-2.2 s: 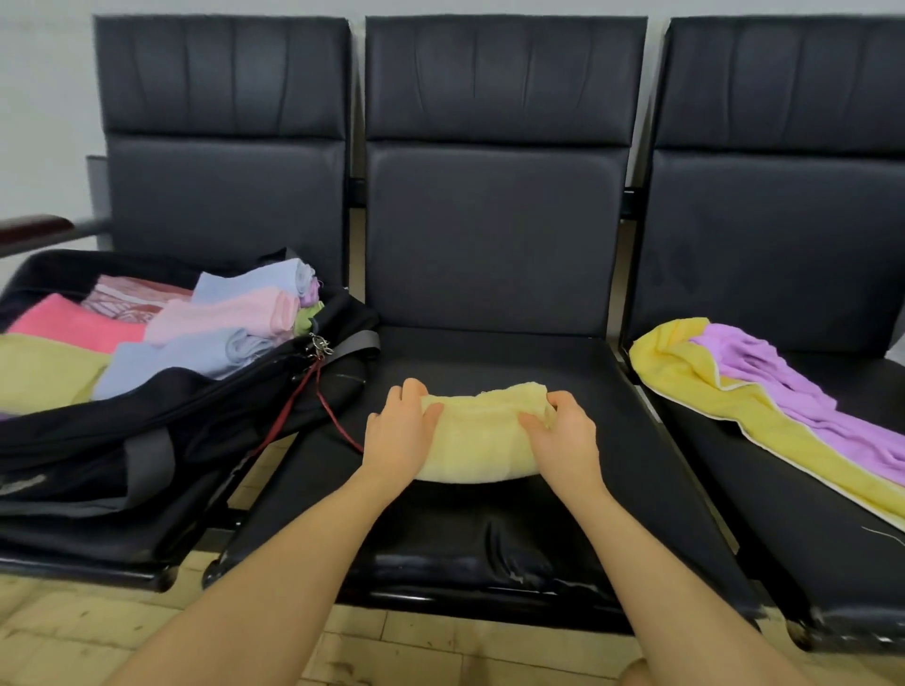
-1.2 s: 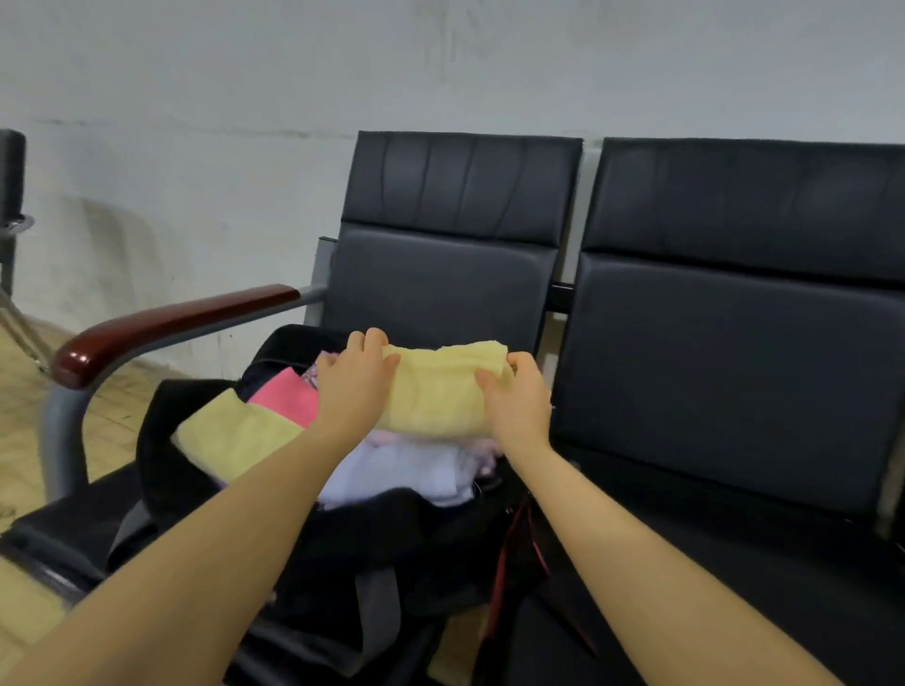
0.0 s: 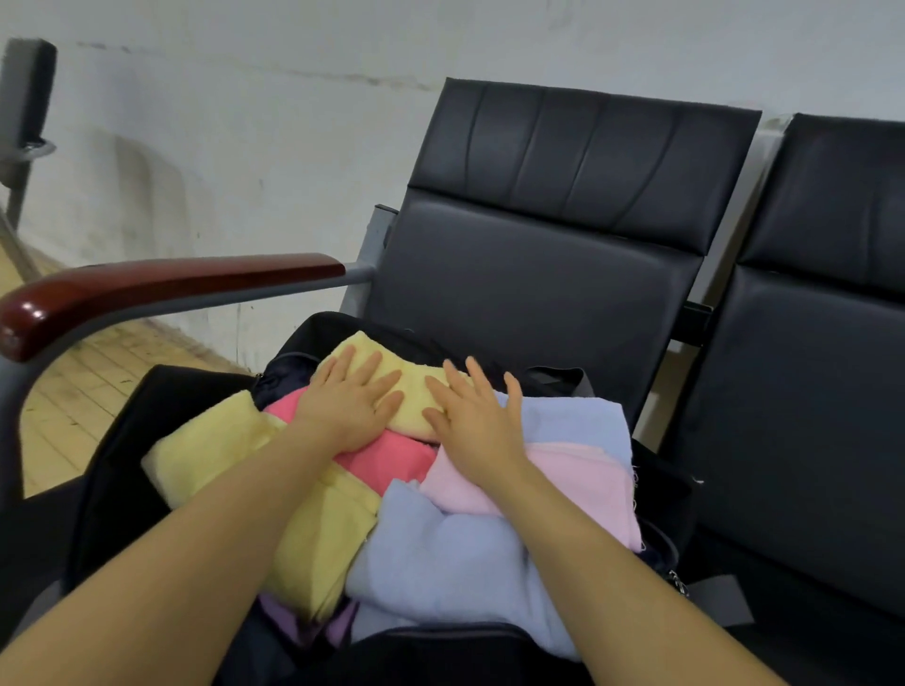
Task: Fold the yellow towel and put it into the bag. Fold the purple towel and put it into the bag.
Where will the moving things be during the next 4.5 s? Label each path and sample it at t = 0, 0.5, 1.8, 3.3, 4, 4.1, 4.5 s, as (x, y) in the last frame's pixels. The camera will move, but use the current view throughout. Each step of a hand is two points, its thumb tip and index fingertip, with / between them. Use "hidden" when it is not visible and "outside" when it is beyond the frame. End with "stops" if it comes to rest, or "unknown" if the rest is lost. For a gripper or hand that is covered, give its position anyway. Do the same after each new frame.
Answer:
right hand: (431, 402)/(428, 368) (455, 424)/(457, 400) unknown

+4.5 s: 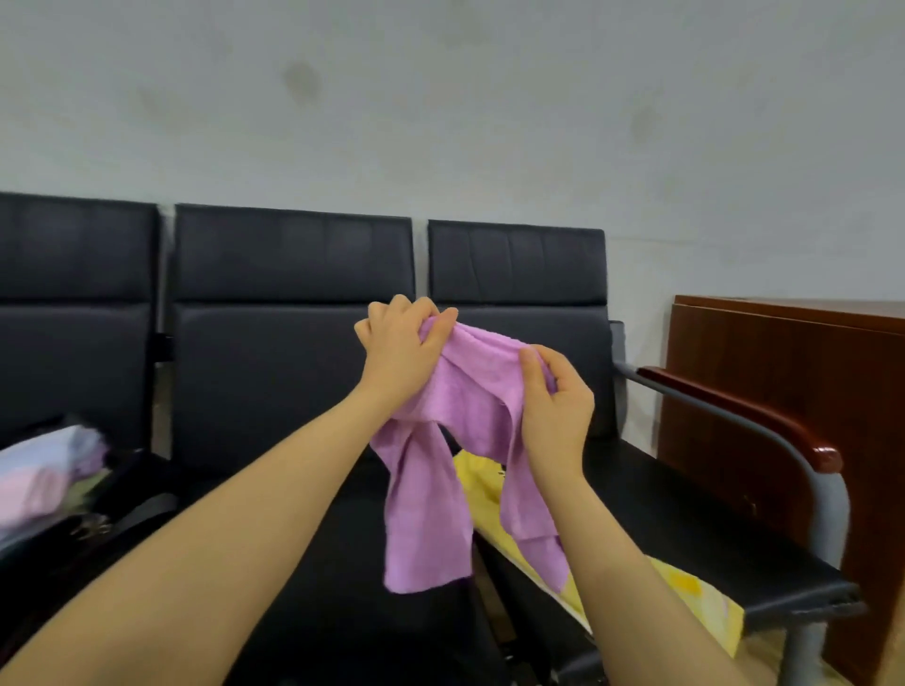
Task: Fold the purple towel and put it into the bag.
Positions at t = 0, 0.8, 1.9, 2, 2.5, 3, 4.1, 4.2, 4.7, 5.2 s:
purple towel: (474, 403) (271, 642) (257, 631) (260, 625) (256, 599) (266, 604) (249, 612) (247, 606) (260, 624) (250, 613)
left hand: (446, 307)/(436, 328) (237, 620)/(243, 606) (211, 613)/(208, 632) (207, 614)/(212, 623) (180, 556)/(177, 571) (224, 527)/(206, 530) (200, 580)/(202, 590) (192, 552)/(193, 563) (211, 635)/(225, 631) (177, 582)/(176, 590)
right hand: (530, 352)/(518, 347) (306, 577)/(306, 577) (279, 558)/(275, 562) (283, 551)/(277, 557) (311, 512)/(294, 502) (329, 515)/(305, 511) (275, 524)/(267, 534) (283, 517)/(277, 528) (290, 548)/(289, 565) (294, 535)/(292, 548)

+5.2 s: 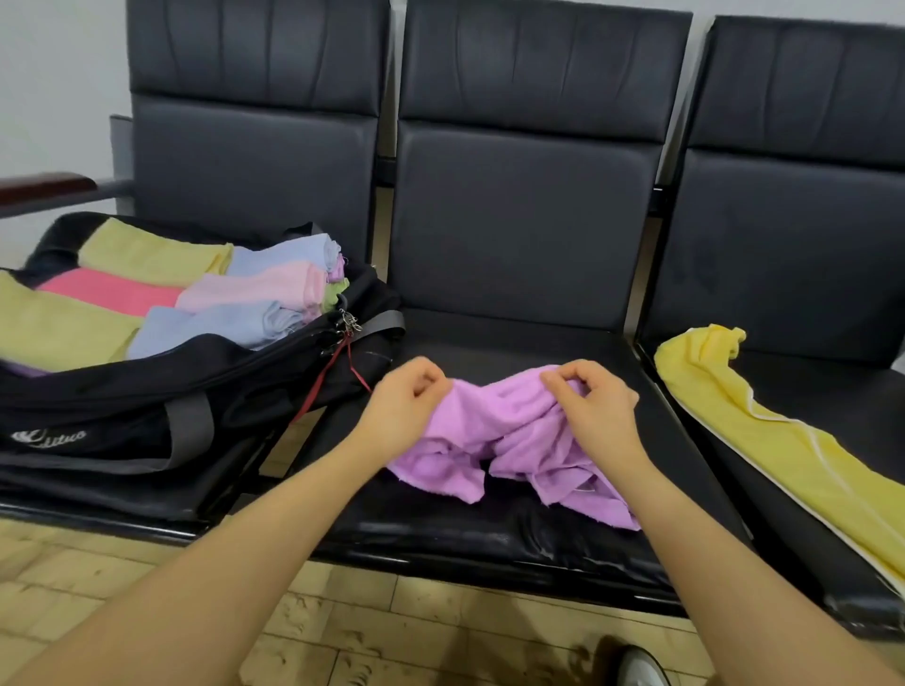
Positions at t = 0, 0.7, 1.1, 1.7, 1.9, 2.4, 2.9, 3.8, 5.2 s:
purple towel: (502, 431) (514, 354) (496, 336) (545, 402) (554, 386) (540, 350) (584, 337) (561, 392) (580, 348)
left hand: (441, 385)/(441, 392) (472, 146)/(461, 169) (541, 22)/(515, 89) (561, 273)/(524, 285) (538, 258)/(531, 273) (472, 126)/(472, 123) (425, 65)/outside (449, 179)/(468, 145) (393, 96)/(386, 70)
right hand: (548, 373)/(546, 385) (617, 208)/(627, 208) (526, 151)/(541, 145) (595, 190)/(595, 213) (618, 199)/(619, 218) (721, 176)/(718, 154) (888, 76)/(884, 60) (729, 263)/(724, 254) (901, 131)/outside

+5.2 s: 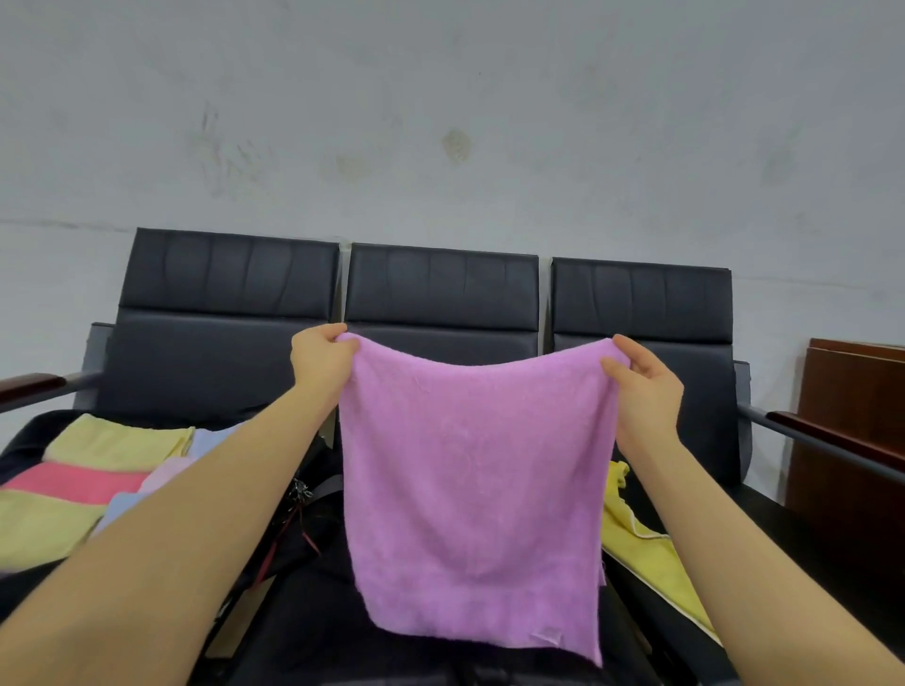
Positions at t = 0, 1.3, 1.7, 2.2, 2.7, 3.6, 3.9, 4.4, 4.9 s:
purple towel: (477, 495) (471, 476) (471, 514) (459, 451) (459, 477) (453, 589) (451, 588) (486, 603) (471, 599)
left hand: (347, 343)/(342, 326) (327, 307)/(327, 320) (326, 348)/(327, 360) (349, 354)/(353, 363) (338, 439)/(343, 445) (352, 535)/(344, 534) (370, 541)/(359, 527) (455, 603)/(443, 580) (390, 579)/(393, 547)
right hand: (607, 364)/(617, 338) (645, 338)/(639, 340) (624, 361)/(619, 372) (577, 366)/(570, 372) (583, 430)/(576, 438) (543, 517)/(545, 527) (520, 523)/(530, 511) (516, 597)/(515, 567) (497, 599)/(493, 575)

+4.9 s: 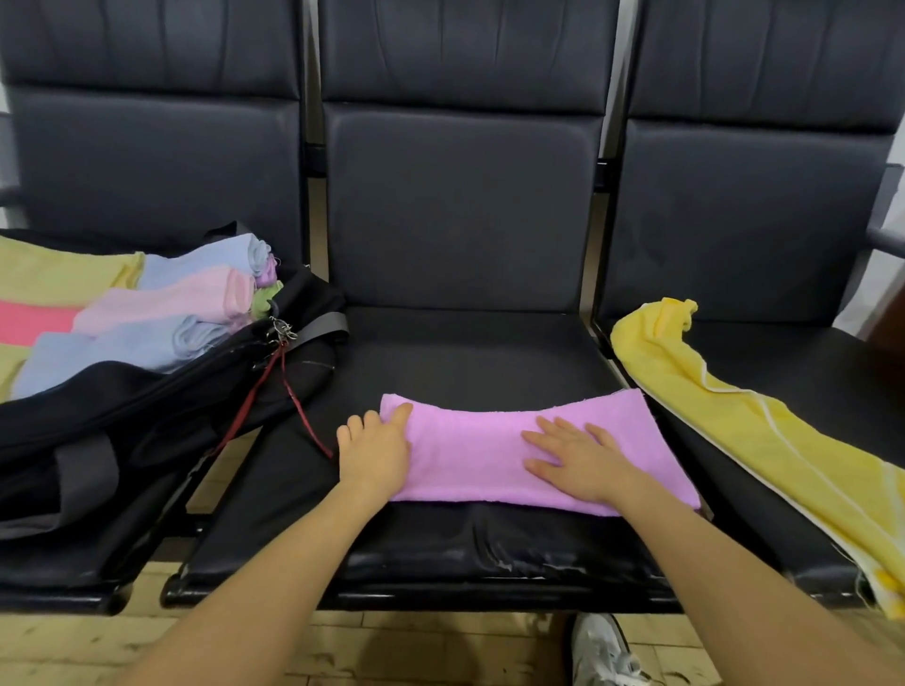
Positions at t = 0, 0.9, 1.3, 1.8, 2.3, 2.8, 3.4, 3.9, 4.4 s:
purple towel: (495, 455) (465, 445) (514, 443) (478, 425) (478, 425) (484, 426) (483, 426) (489, 425) (490, 419)
left hand: (399, 433)/(401, 397) (456, 352)/(455, 341) (505, 391)/(497, 374) (446, 433)/(438, 405) (455, 435)/(450, 408) (455, 462)/(452, 449) (467, 456)/(447, 464) (451, 439)/(435, 446) (439, 386)/(420, 372)
right hand: (527, 458)/(522, 429) (507, 447)/(512, 420) (563, 407)/(559, 395) (500, 409)/(503, 382) (504, 458)/(496, 429) (538, 438)/(533, 437) (508, 455)/(508, 453) (518, 441)/(523, 443) (532, 405)/(547, 394)

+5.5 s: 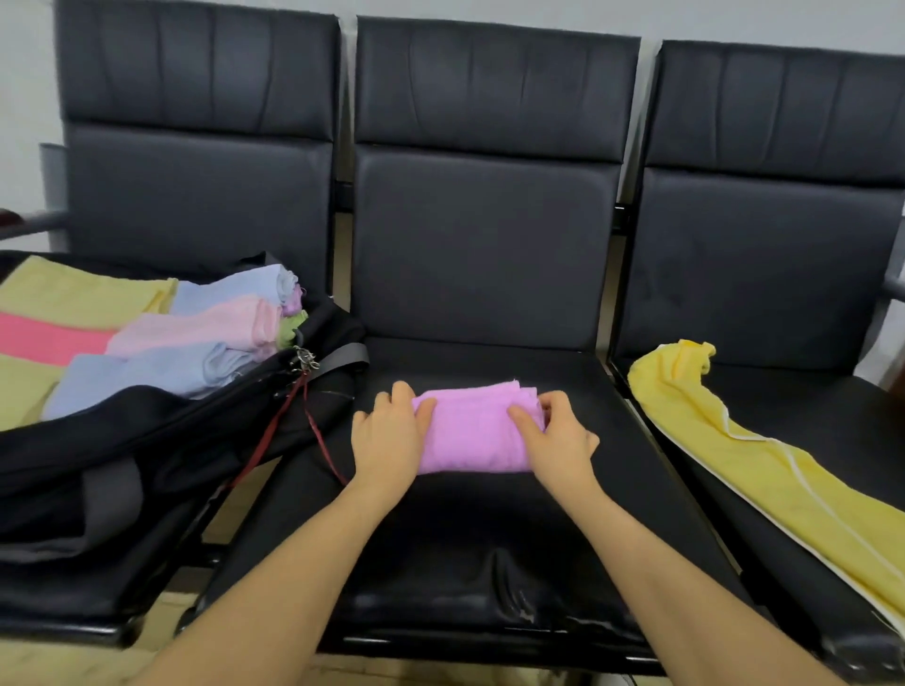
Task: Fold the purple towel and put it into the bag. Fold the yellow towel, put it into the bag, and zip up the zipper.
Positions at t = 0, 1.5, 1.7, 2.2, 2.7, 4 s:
purple towel: (474, 429) (16, 326) (20, 327) outside outside hidden
bright yellow towel with white trim: (775, 484) (775, 484) (775, 484) (775, 484) (775, 484) (771, 530)
left hand: (427, 414)/(404, 416) (25, 308)/(26, 320) (32, 320)/(30, 301) (55, 313)/(54, 286) (393, 323)/(399, 293) (717, 461)/(686, 457)
right hand: (516, 401)/(530, 404) (75, 306)/(99, 318) (55, 313)/(67, 288) (107, 326)/(122, 302) (453, 342)/(455, 323) (787, 475)/(790, 482)

